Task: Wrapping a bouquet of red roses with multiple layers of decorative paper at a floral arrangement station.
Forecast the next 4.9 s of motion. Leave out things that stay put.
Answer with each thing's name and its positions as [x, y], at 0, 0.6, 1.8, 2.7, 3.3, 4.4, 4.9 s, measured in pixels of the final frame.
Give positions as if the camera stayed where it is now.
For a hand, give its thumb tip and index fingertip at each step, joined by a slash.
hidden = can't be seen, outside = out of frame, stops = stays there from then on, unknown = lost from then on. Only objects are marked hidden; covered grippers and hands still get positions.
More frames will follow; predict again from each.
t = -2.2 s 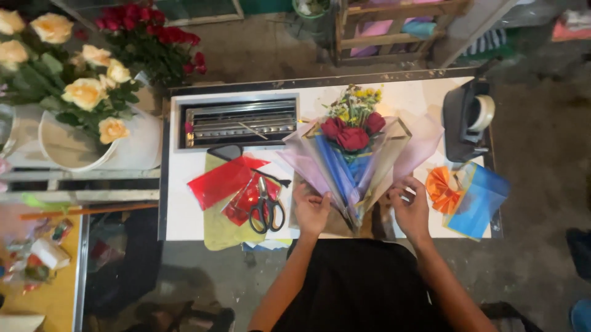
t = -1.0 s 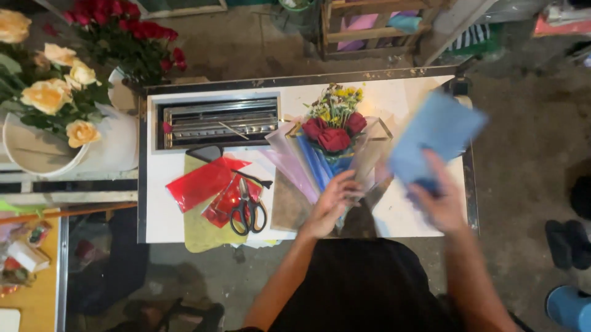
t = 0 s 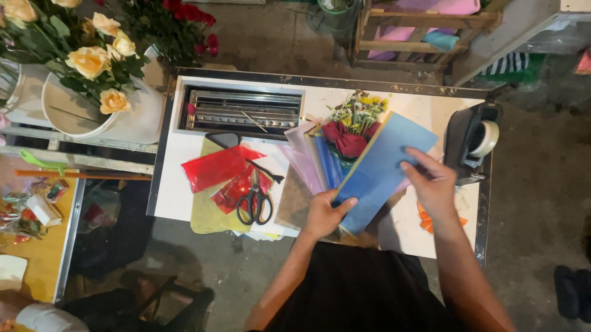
wrapped red rose bouquet: [338, 157] [338, 157] [338, 157] [346, 163] [343, 162] [349, 162] [353, 163]
blue gold-edged wrapping sheet: [383, 172] [422, 174] [464, 182] [406, 183] [419, 167] [405, 159] [406, 158]
left hand: [357, 198]/[349, 205] [317, 194]/[315, 196] [216, 175]/[203, 166] [365, 196]/[359, 190] [356, 194]/[352, 183] [362, 193]/[357, 184] [365, 194]/[362, 191]
right hand: [399, 167]/[407, 151] [451, 173]/[458, 158] [467, 187]/[498, 171] [402, 182]/[419, 167] [404, 178]/[436, 153] [372, 179]/[402, 150] [366, 188]/[382, 170]

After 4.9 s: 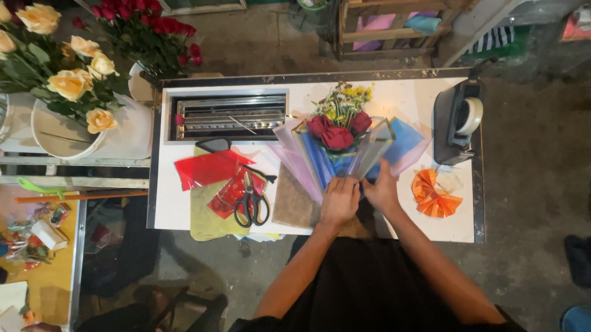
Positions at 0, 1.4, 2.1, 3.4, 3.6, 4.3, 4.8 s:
wrapped red rose bouquet: [339, 157] [341, 157] [341, 157] [340, 154] [340, 154] [342, 148] [344, 144]
blue gold-edged wrapping sheet: [395, 146] [386, 137] [385, 131] [383, 125] [384, 126] [395, 117] [409, 113]
left hand: [358, 186]/[355, 183] [363, 197]/[364, 182] [328, 186]/[295, 181] [331, 181]/[316, 177] [335, 185]/[318, 174] [341, 184]/[326, 170] [341, 179]/[322, 164]
right hand: [361, 180]/[374, 160] [389, 166]/[385, 162] [368, 178]/[396, 178] [333, 194]/[342, 177] [333, 197]/[341, 177] [342, 193]/[343, 177] [341, 198]/[343, 174]

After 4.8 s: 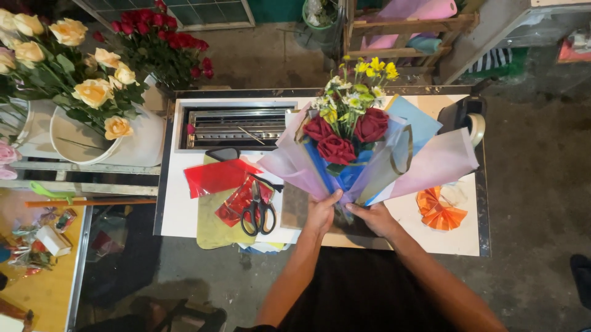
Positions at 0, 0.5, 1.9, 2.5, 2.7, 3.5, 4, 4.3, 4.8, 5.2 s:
wrapped red rose bouquet: [349, 154] [357, 148] [355, 153] [364, 143] [365, 143] [358, 143] [340, 155] [341, 155] [342, 157] [338, 154]
blue gold-edged wrapping sheet: [413, 124] [428, 122] [438, 135] [439, 117] [430, 112] [411, 105] [384, 122] [385, 125] stops
left hand: [346, 188]/[328, 172] [351, 180]/[334, 163] [343, 178]/[332, 165] [345, 174]/[334, 160] [347, 176]/[337, 163] [349, 178]/[333, 165] [337, 181]/[325, 174] [337, 182]/[325, 174] [336, 182]/[306, 170] [332, 181]/[287, 163]
right hand: [346, 207]/[348, 183] [344, 198]/[347, 178] [331, 188]/[332, 181] [337, 193]/[350, 183] [351, 198]/[355, 178] [352, 200]/[353, 185] [333, 205]/[345, 191] [333, 201]/[354, 192] [355, 190]/[364, 185] [336, 158]/[338, 143]

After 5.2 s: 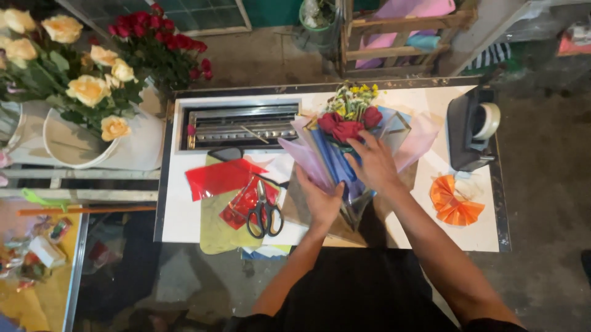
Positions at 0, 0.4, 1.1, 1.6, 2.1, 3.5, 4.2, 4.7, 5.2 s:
red translucent wrapping sheet: [219, 177] [219, 177] [222, 174] [229, 178] [243, 180] [239, 173] [379, 203] [360, 197] [365, 205]
left hand: [344, 178]/[296, 162] [262, 186]/[257, 178] [244, 178]/[228, 163] [225, 178]/[220, 177] [233, 171]/[233, 168] [239, 168]/[232, 155] [378, 205]/[369, 186] [341, 177]/[344, 179] [334, 172]/[340, 174]
right hand: [346, 155]/[348, 139] [365, 169]/[370, 152] [411, 192]/[412, 181] [415, 194]/[415, 185] [320, 232]/[309, 219] [292, 232]/[285, 204] [387, 190]/[387, 185] [369, 208]/[373, 187] [386, 187]/[382, 188]

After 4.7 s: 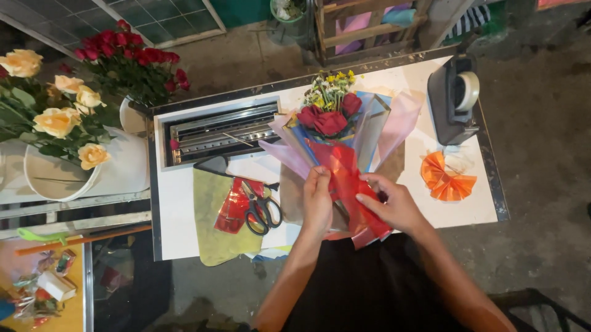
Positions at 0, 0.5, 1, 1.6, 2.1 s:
right hand: [360, 199]/[361, 177] [375, 174]/[371, 177] [373, 175]/[369, 184] [371, 166]/[368, 170] [377, 171]/[372, 168]

